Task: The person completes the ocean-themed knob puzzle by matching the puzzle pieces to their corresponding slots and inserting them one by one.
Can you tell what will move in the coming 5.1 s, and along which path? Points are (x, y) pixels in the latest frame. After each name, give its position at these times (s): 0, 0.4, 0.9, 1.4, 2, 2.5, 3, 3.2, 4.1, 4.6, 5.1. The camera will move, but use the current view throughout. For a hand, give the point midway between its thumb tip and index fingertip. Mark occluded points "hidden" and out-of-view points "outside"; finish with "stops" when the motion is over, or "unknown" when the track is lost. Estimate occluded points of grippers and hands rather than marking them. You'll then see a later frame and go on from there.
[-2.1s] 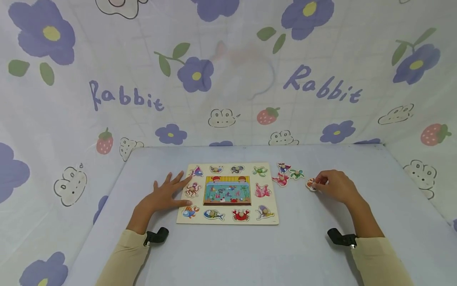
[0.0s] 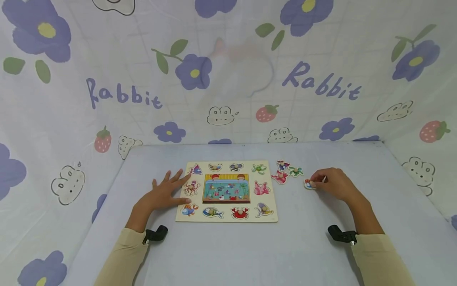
blue and orange hermit crab puzzle piece: (310, 184) (309, 183) (305, 179) (295, 180) (269, 190) (244, 195) (217, 201) (209, 203) (188, 209) stops
right hand: (307, 180) (306, 179) (303, 177) (294, 179) (270, 188) (247, 192) (224, 198) (217, 200) (196, 204) stops

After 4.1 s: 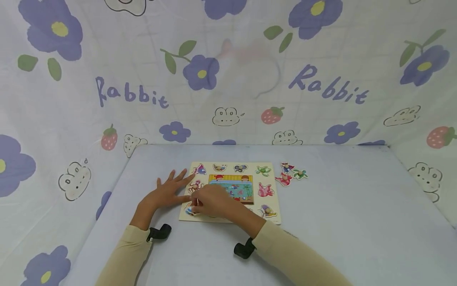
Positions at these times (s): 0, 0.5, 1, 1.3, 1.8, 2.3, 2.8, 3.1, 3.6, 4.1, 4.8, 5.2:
right hand: (200, 204) (197, 204) (197, 205) (197, 205) (201, 200) (214, 201) (233, 195) (244, 191) (257, 182) (276, 172) (285, 173) (284, 175)

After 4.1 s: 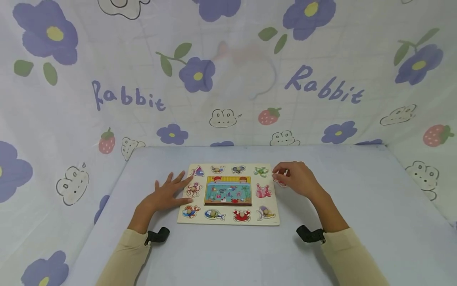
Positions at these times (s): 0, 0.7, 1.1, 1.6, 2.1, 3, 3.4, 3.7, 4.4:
pink sea creature puzzle piece: (281, 181) (281, 181) (282, 180) (283, 182) (285, 183) (277, 182) (269, 186) (264, 188) (263, 191)
right hand: (273, 173) (282, 174) (282, 175) (283, 178) (286, 178) (277, 179) (270, 182) (265, 185) (262, 187)

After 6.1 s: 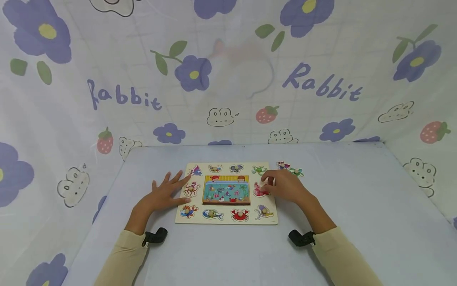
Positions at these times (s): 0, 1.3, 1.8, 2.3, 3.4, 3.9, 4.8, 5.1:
green turtle puzzle piece: (296, 172) (294, 174) (294, 175) (295, 175) (297, 175) (297, 174) (279, 167) (268, 168)
right hand: (263, 182) (293, 170) (293, 172) (295, 171) (295, 173) (297, 172) (278, 165) (269, 165)

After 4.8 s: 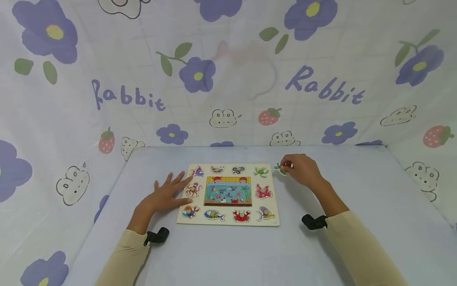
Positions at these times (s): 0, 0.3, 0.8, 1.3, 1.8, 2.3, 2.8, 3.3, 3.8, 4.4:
green turtle puzzle piece: (281, 168) (270, 169) (261, 170) stops
right hand: (280, 167) (271, 167) (261, 168) (260, 168) (261, 169) (261, 170) (261, 170) (267, 166) (277, 165) (284, 163)

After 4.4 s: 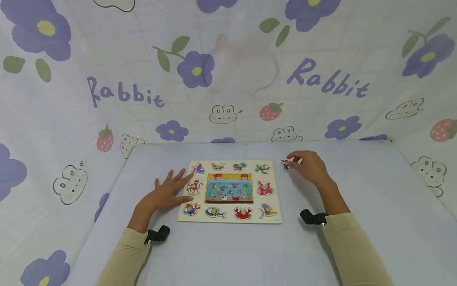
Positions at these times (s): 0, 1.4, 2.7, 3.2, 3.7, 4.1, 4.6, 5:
purple and red fish puzzle piece: (287, 164) (286, 167) (285, 167) (284, 165) (278, 164) (270, 165) (250, 170) (236, 169)
right hand: (286, 160) (285, 167) (286, 166) (285, 164) (279, 163) (270, 164) (254, 170) (240, 170)

